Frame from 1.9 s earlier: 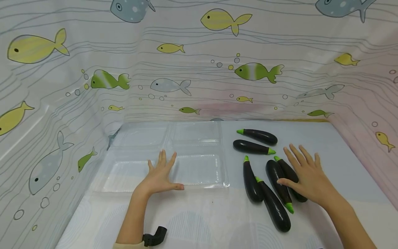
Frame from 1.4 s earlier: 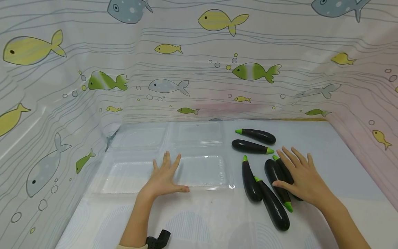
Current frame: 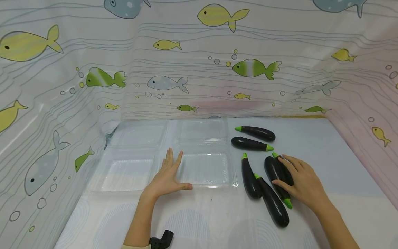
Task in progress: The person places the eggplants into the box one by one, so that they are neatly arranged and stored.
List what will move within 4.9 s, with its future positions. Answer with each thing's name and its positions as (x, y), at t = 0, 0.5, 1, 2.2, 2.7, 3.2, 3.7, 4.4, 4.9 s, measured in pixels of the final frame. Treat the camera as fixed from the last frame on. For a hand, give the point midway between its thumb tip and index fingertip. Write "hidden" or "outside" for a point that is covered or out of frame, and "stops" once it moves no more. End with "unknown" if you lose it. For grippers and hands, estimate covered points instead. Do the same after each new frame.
dark purple eggplant with green stem: (277, 180) (277, 178) (274, 172) (266, 159) (257, 158) (246, 157) (230, 160) (201, 174) (200, 179)
right hand: (273, 171) (273, 174) (271, 174) (260, 160) (252, 161) (240, 160) (223, 164) (194, 175) (195, 178)

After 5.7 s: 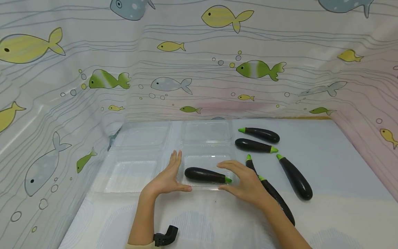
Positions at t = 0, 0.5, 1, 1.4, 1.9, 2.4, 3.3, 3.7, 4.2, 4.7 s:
right hand: (215, 179) (237, 174) (251, 161) (257, 154) (256, 145) (252, 140) (250, 145) (249, 147) (251, 145) (252, 140)

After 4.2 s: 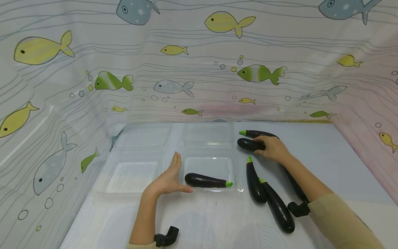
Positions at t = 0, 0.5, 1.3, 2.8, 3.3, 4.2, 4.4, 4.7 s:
dark purple eggplant with green stem: (256, 146) (257, 141) (251, 140) (223, 152) (210, 156) (206, 165) (207, 169) (207, 170)
right hand: (251, 147) (253, 142) (246, 141) (217, 153) (204, 158) (199, 167) (200, 170) (201, 171)

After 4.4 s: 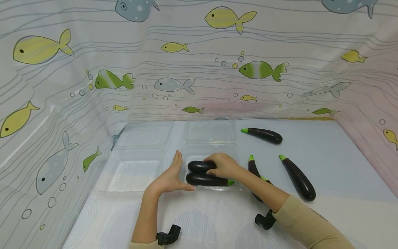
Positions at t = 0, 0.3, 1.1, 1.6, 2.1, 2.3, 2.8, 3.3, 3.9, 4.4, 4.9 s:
dark purple eggplant with green stem: (254, 171) (254, 171) (254, 171) (254, 171) (254, 171) (254, 171) (254, 171) (254, 171) (259, 178) (259, 178) (264, 176)
right hand: (201, 168) (203, 170) (210, 163) (221, 163) (239, 167) (244, 168) (249, 169) (253, 174) (255, 181) (253, 185) (256, 184)

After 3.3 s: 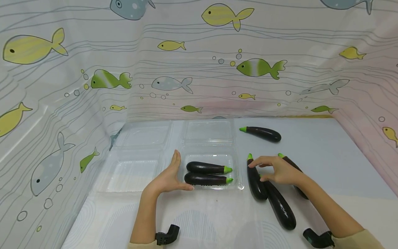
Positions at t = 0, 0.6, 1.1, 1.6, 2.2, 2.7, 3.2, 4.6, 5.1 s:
dark purple eggplant with green stem: (255, 178) (255, 179) (256, 179) (260, 178) (263, 176) (260, 173) (256, 170) (238, 158) (231, 156)
right hand: (252, 173) (253, 180) (252, 184) (255, 183) (256, 183) (253, 178) (248, 175) (230, 163) (223, 161)

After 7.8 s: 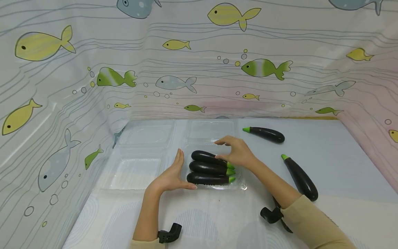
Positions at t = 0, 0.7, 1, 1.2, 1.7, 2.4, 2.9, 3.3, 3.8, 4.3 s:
right hand: (212, 151) (223, 143) (226, 141) (228, 140) (231, 139) (234, 134) (234, 130) (236, 126) (237, 129) (238, 132)

